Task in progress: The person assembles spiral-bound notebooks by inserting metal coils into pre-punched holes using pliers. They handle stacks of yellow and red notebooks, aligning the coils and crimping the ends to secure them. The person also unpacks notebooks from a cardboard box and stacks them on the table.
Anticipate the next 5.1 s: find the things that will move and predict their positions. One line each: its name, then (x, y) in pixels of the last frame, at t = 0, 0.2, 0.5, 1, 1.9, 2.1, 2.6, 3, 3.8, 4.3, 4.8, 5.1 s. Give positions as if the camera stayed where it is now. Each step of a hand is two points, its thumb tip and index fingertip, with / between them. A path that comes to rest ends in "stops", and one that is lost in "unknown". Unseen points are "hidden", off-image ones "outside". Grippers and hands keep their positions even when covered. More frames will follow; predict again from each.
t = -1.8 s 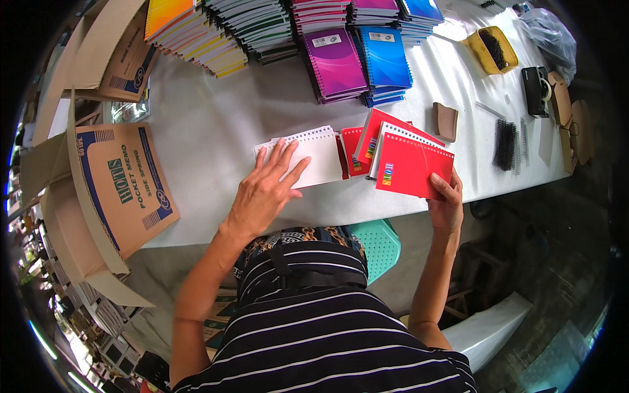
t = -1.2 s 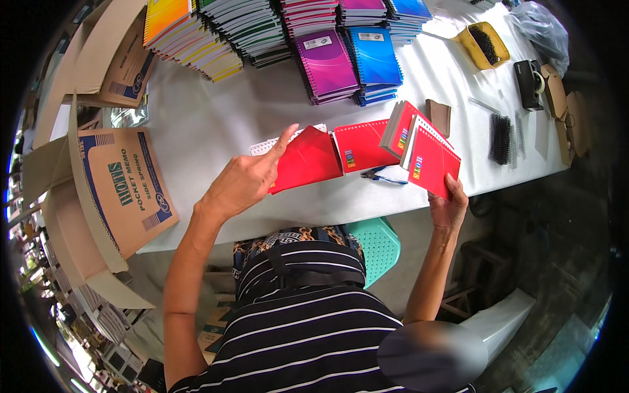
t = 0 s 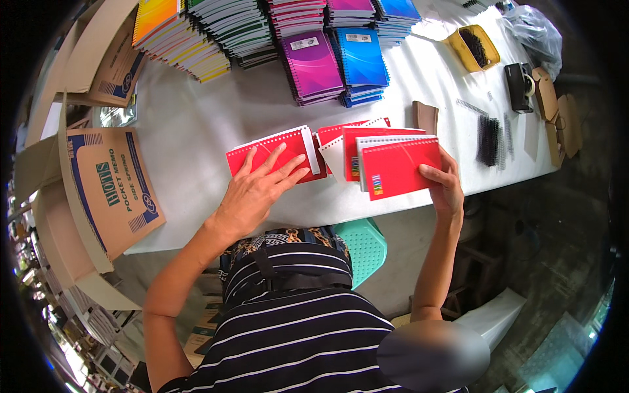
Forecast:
bunch of unbound red notebooks: (395, 164) (380, 156) (379, 157) (311, 163) (291, 161) (291, 161) (291, 161) hidden hidden hidden hidden hidden
stack of unbound red notebooks: (339, 145) (339, 145) (339, 145) (339, 145) (360, 151) (359, 150) (359, 150) (368, 150) (368, 146) (358, 153) stops
left hand: (276, 190)/(307, 167) (282, 192)/(309, 167) (301, 183)/(314, 144) (237, 156)/(225, 140) (254, 151)/(235, 131) (240, 135)/(225, 111) (335, 117)/(319, 125) (403, 119)/(378, 127) (380, 114)/(349, 125) (278, 196)/(275, 134) (158, 313)/(140, 286) (125, 330)/(113, 307)
right hand: (423, 165)/(419, 142) (400, 157)/(400, 139) (394, 154)/(409, 151) (332, 162)/(349, 161) (377, 153)/(406, 134) (393, 170)/(407, 157) (351, 212)/(341, 211) (356, 185)/(340, 176) (359, 187)/(344, 178) (351, 213)/(340, 199) (233, 227)/(218, 221) (148, 196)/(146, 187)

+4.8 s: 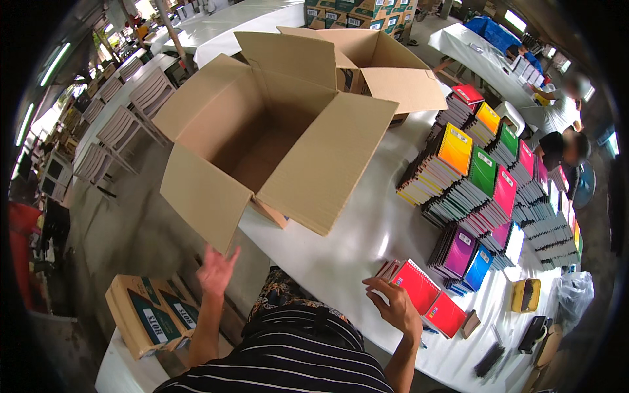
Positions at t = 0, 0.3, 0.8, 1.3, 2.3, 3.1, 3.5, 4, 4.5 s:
open cardboard box: (265, 138) (272, 143) (233, 150) (141, 119) (231, 96) (352, 75) (330, 75) (335, 78) (324, 81)
open cardboard box: (369, 71) (369, 71) (366, 75) (349, 62) (402, 45) (410, 54) stops
left hand: (206, 265)/(213, 230) (148, 224)/(170, 203) (121, 165)/(128, 155) (83, 159)/(80, 154) (190, 98)/(193, 97) (270, 37)/(279, 39) (287, 1)/(306, 14) (296, 56)/(306, 50) (280, 53)/(285, 52)
right hand: (369, 295)/(367, 284) (361, 228)/(359, 219) (428, 110)/(413, 110) (391, 24)/(389, 21) (394, 37)/(390, 43) (382, 91)/(393, 79) (350, 66)/(366, 55) (348, 57)/(378, 49) (372, 74)/(373, 73)

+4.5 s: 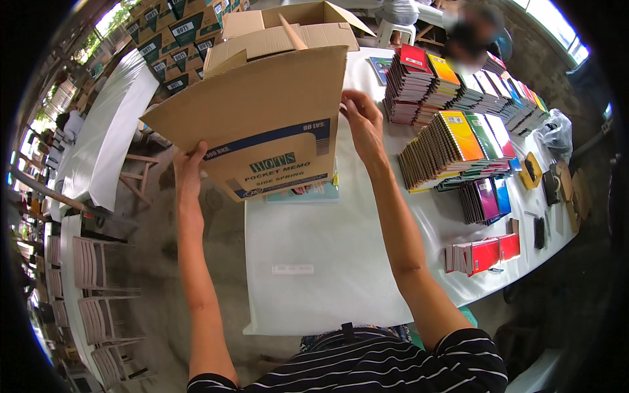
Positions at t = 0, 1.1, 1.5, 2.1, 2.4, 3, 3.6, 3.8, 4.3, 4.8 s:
stack of unbound red notebooks: (474, 256) (474, 256) (474, 256) (474, 256) (474, 256) (475, 261) (478, 265) (481, 258) (491, 238) (482, 231)
stack of unbound red notebooks: (508, 247) (508, 247) (508, 247) (508, 247) (508, 247) (508, 247) (519, 249) (523, 248) (526, 246) (521, 243)
open cardboard box: (263, 133) (260, 117) (266, 109) stops
light blue illustrated notebook: (305, 191) (366, 131) (348, 110) stops
blue-handled pliers: (495, 270) (495, 270) (495, 270) (495, 270) (495, 270) (518, 243) (529, 232) (529, 233) (533, 238) (538, 245)
marker pen: hidden hidden hidden hidden hidden (511, 247) (524, 234) (525, 235) (531, 244) (531, 244)
brown rubber pad: (513, 226) (513, 226) (513, 226) (513, 226) (513, 226) (513, 226) (521, 221) (520, 219) (525, 224) (531, 230)
left hand: (204, 144)/(204, 137) (190, 141)/(179, 122) (203, 142)/(184, 123) (333, 255)/(318, 238) (428, 258)/(421, 242) (471, 268)/(450, 253) (470, 249)/(453, 235) (471, 249)/(455, 235) (483, 240)/(468, 219) (467, 254)/(456, 239)
right hand: (343, 101)/(341, 98) (381, 145)/(389, 144) (361, 143)/(373, 131) (461, 324)/(463, 320) (489, 295)/(496, 287) (510, 251)/(513, 249) (523, 236)/(525, 234) (525, 235)/(526, 235) (529, 229)/(530, 225) (502, 245)/(509, 237)

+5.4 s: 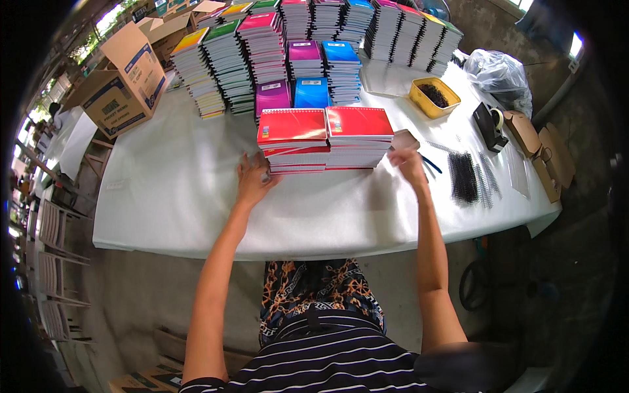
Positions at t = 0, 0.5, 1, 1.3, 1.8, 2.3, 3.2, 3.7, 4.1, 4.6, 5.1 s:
red pocket notebook: (359, 122) (372, 117) (305, 210) (361, 137) (348, 121) stops
red pocket notebook: (292, 125) (292, 125) (292, 125) (292, 125) (276, 126) (293, 189) (330, 210) (341, 206) (334, 212) (327, 211) (322, 213)
black spiral coil: (439, 147) (439, 147) (439, 147) (439, 147) (439, 147) (439, 147) (422, 143) (427, 126) (378, 193) (361, 199) (357, 212)
left hand: (280, 178)/(267, 160) (240, 173)/(217, 150) (295, 215)/(276, 181) (292, 173)/(251, 132) (265, 122)/(258, 132) (279, 203)/(280, 171) (314, 222)/(328, 198) (323, 221)/(333, 194) (325, 222)/(337, 196) (325, 220)/(333, 195) (325, 218)/(332, 193)
right hand: (389, 157)/(391, 153) (388, 114)/(397, 117) (316, 215)/(321, 206) (379, 141)/(379, 136) (364, 116)/(380, 104) (320, 198)/(323, 191) (433, 144)/(431, 140) (425, 127)/(419, 121) (398, 213)/(400, 206) (363, 201)/(359, 193) (348, 212)/(341, 208)

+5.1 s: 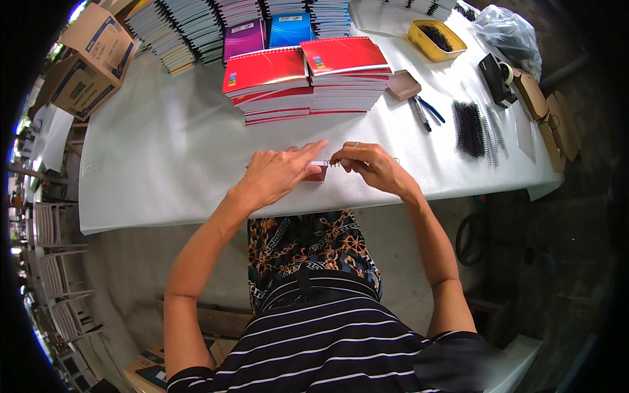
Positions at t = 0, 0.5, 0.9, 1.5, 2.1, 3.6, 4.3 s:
brown rubber pad: (403, 84) (403, 84) (403, 84) (411, 77) (315, 159) (304, 144) (342, 134)
red pocket notebook: (307, 171) (305, 167) (305, 170) (298, 188) (298, 178) (305, 168) (303, 174)
black spiral coil: (354, 162) (356, 153) (369, 168) (348, 185) (342, 176) (318, 166) (307, 171)
left hand: (316, 170)/(323, 140) (317, 170)/(323, 137) (322, 176)/(333, 148) (303, 196)/(321, 155) (300, 182)/(300, 140) (294, 166)/(270, 122) (294, 174)/(290, 136)
right hand: (343, 163)/(334, 158) (335, 166)/(340, 152) (340, 169)/(334, 161) (405, 88)/(411, 79) (347, 169)/(323, 157) (337, 153)/(310, 141) (352, 153)/(344, 129)

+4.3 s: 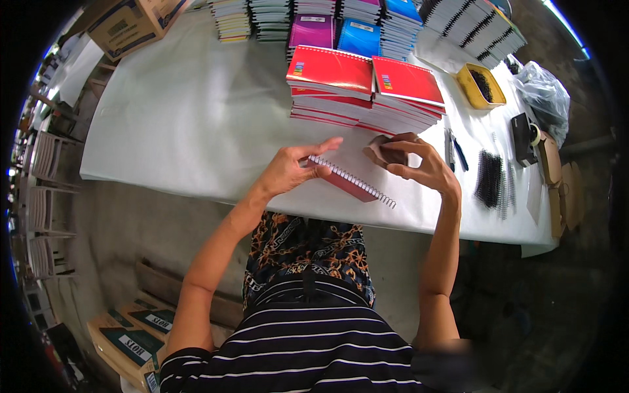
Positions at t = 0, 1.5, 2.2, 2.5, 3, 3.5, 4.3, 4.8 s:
blue-handled pliers: (457, 149) (335, 208) (452, 173) stops
brown rubber pad: (386, 152) (407, 159) stops
red pocket notebook: (343, 180) (320, 154) (194, 127) (199, 125) stops
black spiral coil: (352, 180) (332, 153) (250, 123) (215, 113) stops
red pocket notebook: (330, 70) (330, 70) (330, 70) (324, 72) (323, 71) (325, 63) (328, 174) (333, 178)
left hand: (330, 177)/(334, 138) (310, 180)/(315, 141) (245, 128)/(229, 83) (258, 112)/(255, 93) (255, 87)/(278, 93) (257, 82)/(286, 95) (310, 176)/(313, 131) (329, 153)/(346, 108)
right hand: (388, 171)/(385, 146) (335, 205)/(328, 193) (354, 101)/(357, 85) (326, 93)/(331, 77) (330, 83)/(332, 79) (341, 73)/(339, 60) (337, 177)/(345, 165) (340, 185)/(346, 178)

